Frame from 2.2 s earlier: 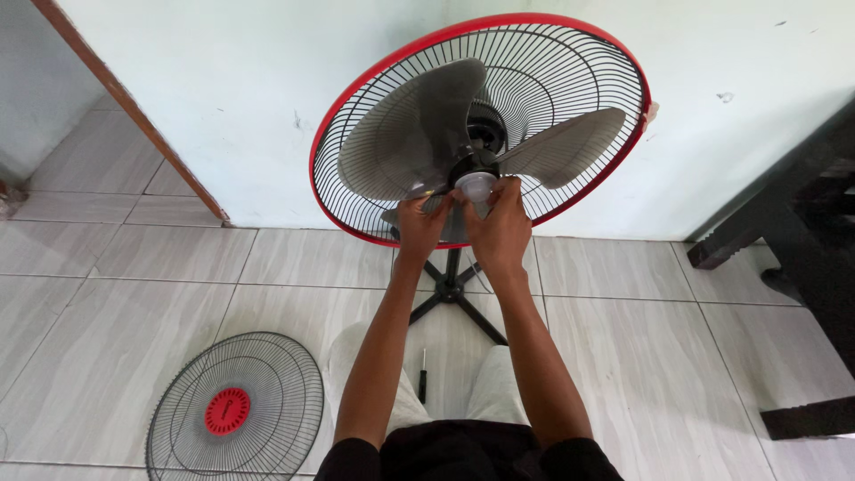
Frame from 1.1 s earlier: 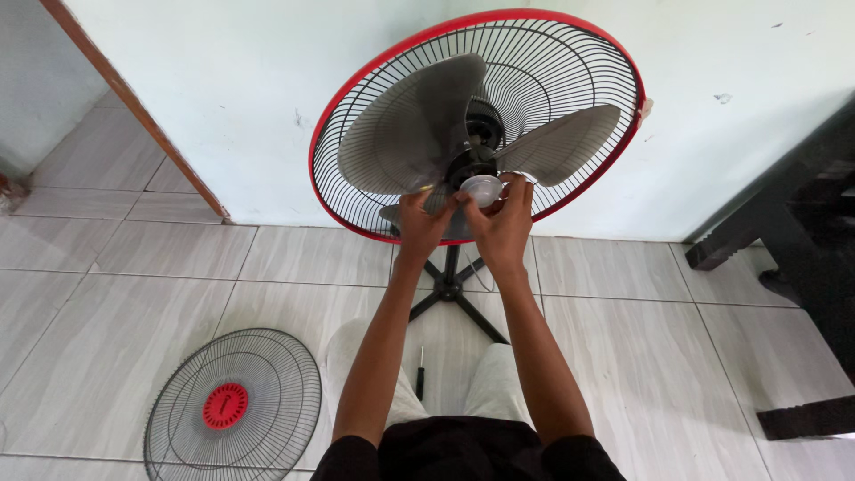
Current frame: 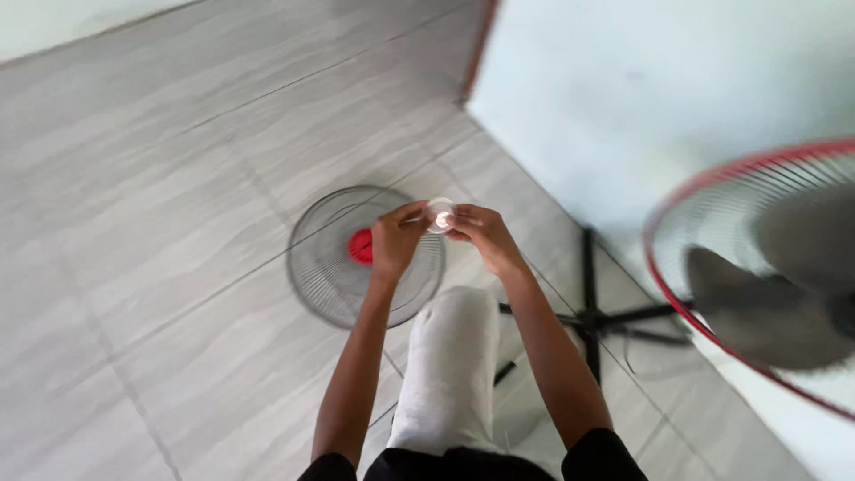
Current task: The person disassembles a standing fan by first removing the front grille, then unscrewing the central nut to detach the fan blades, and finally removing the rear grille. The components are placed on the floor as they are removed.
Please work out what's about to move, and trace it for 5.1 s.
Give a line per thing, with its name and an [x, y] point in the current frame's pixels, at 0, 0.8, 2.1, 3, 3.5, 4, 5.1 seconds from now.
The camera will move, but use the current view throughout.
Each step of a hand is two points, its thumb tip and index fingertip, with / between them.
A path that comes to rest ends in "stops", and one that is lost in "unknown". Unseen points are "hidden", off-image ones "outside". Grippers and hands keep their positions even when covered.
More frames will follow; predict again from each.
white round blade cap: [441, 215] [267, 281] [294, 299] [294, 299] hidden hidden hidden
grey three-blade fan propeller: [842, 310] [842, 310] [842, 310] [842, 310] [842, 310] [842, 310] outside
left hand: [430, 216]/[425, 203] [258, 279]/[248, 278] [275, 237]/[275, 240] [611, 276]/[631, 280] [750, 359]/[759, 345] outside outside
right hand: [451, 220]/[446, 216] [273, 273]/[269, 266] [311, 207]/[306, 216] [727, 383]/[697, 339] outside/[835, 476] outside outside

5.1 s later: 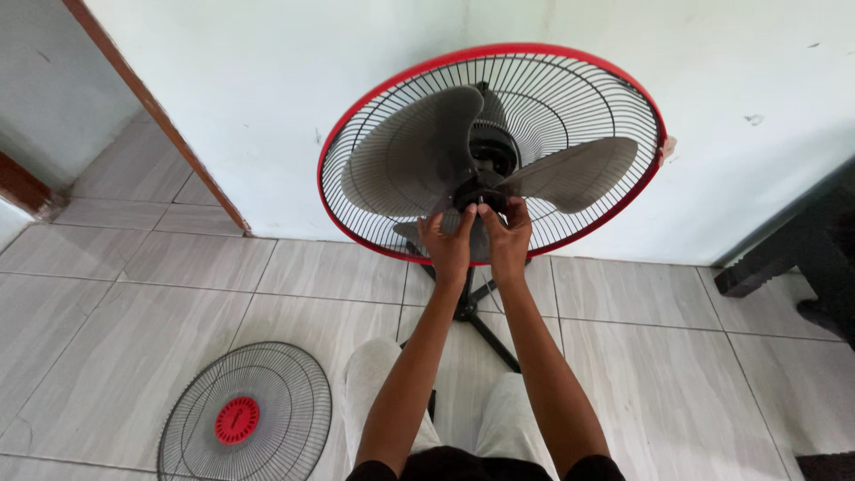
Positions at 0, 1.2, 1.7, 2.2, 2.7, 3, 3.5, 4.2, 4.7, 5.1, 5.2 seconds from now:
left hand: [474, 207]/[466, 209] [477, 207]/[468, 200] [475, 210]/[463, 201] [476, 214]/[469, 206] [476, 212]/[473, 209] [478, 213]/[474, 209] [480, 219]/[473, 210] [395, 235]/[365, 217] [342, 199]/[295, 171] [346, 186]/[339, 179] [344, 185]/[338, 178]

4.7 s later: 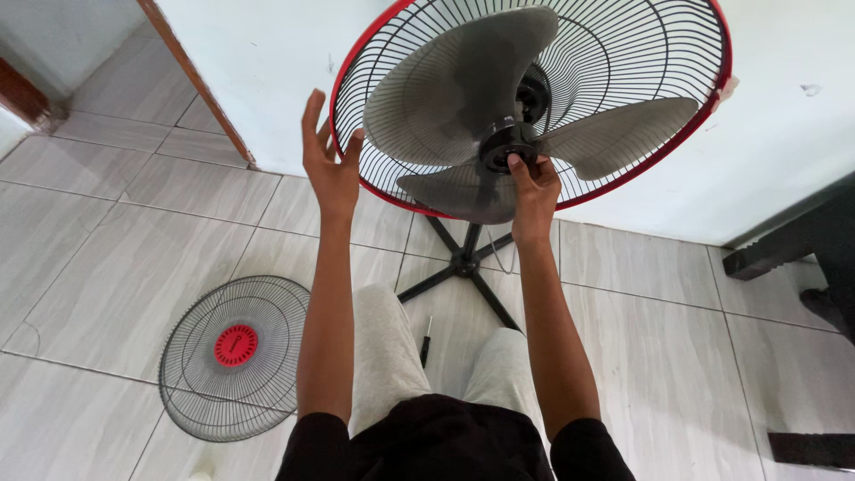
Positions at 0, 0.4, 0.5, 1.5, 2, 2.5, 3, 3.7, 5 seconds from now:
grey three-blade fan propeller: [509, 150] [511, 150] [511, 149] [507, 154] [506, 155] [511, 152] [515, 152] [514, 154] [526, 155]
left hand: [364, 130]/[316, 93] [369, 117]/[362, 107] [368, 115]/[361, 107] [364, 117]/[358, 106] [368, 118]/[359, 109] [370, 124]/[351, 111] [425, 182]/[420, 175] [425, 179]/[424, 180] outside

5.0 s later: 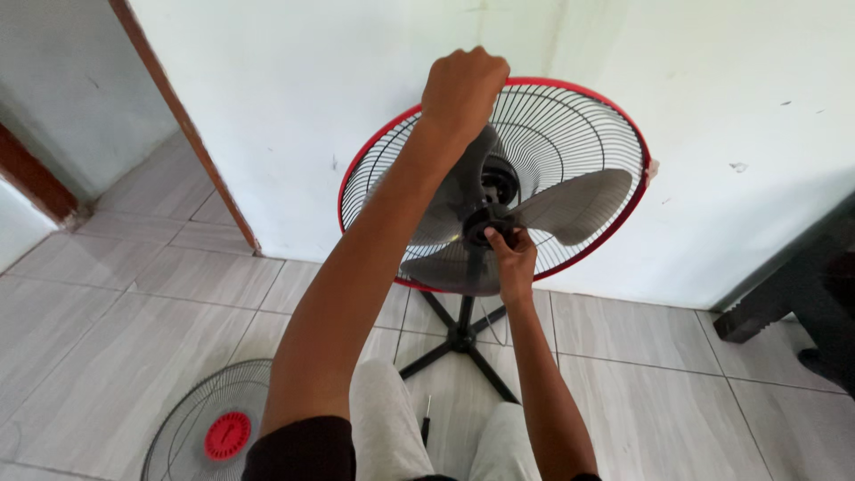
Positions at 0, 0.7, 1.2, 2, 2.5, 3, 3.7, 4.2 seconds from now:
grey three-blade fan propeller: [490, 228] [488, 227] [490, 235] [489, 245] [481, 255] [460, 277] [343, 301] [179, 395]
left hand: [483, 83]/[486, 89] [490, 86]/[488, 87] [484, 83]/[482, 85] [485, 109]/[485, 77] [370, 251]/[305, 229] [452, 292]/[441, 279] [323, 318]/[307, 306] [114, 446]/[97, 440]
right hand: [489, 228]/[496, 233] [488, 232]/[494, 235] [489, 236]/[499, 239] [488, 248]/[499, 250] [478, 253]/[489, 254] [459, 277]/[465, 272] [331, 306]/[335, 294] [150, 407]/[151, 401]

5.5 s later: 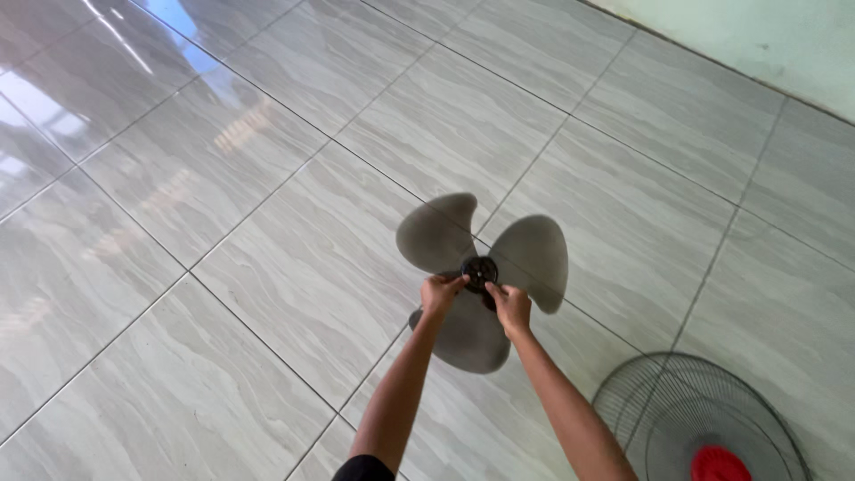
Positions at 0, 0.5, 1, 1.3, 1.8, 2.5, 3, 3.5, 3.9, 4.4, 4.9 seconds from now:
left hand: [468, 278]/[457, 283] [466, 268]/[456, 273] [488, 277]/[481, 273] [614, 389]/[629, 390] outside outside unknown
right hand: [488, 283]/[497, 301] [485, 276]/[494, 296] [575, 286]/[567, 275] [758, 464]/[737, 420] outside outside unknown

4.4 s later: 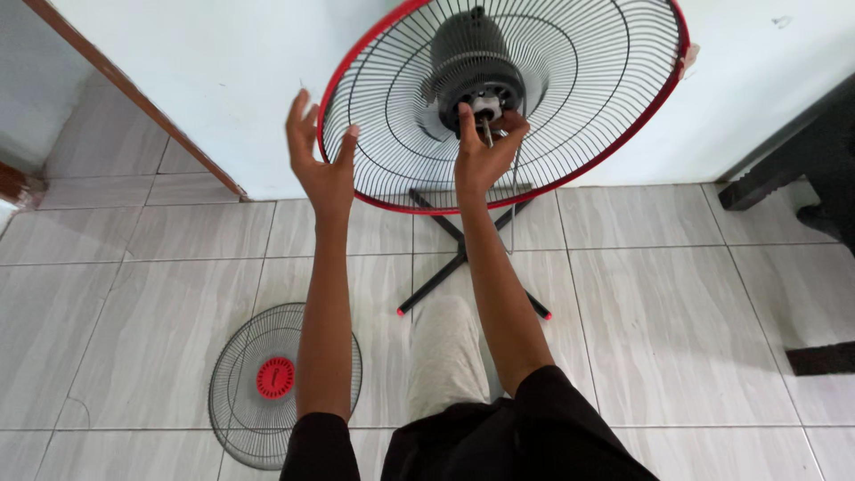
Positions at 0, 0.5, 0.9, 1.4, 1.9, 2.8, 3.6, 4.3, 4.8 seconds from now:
left hand: [354, 126]/[304, 97] [332, 116]/[331, 100] [337, 117]/[340, 103] [336, 114]/[338, 102] [339, 113]/[343, 102] [342, 114]/[344, 102] [341, 111]/[342, 99] stops
right hand: [461, 106]/[499, 112] [455, 105]/[486, 121] [461, 105]/[490, 121] [453, 116]/[487, 115] [450, 125]/[498, 109] [459, 115]/[494, 109] [458, 123]/[491, 107] stops

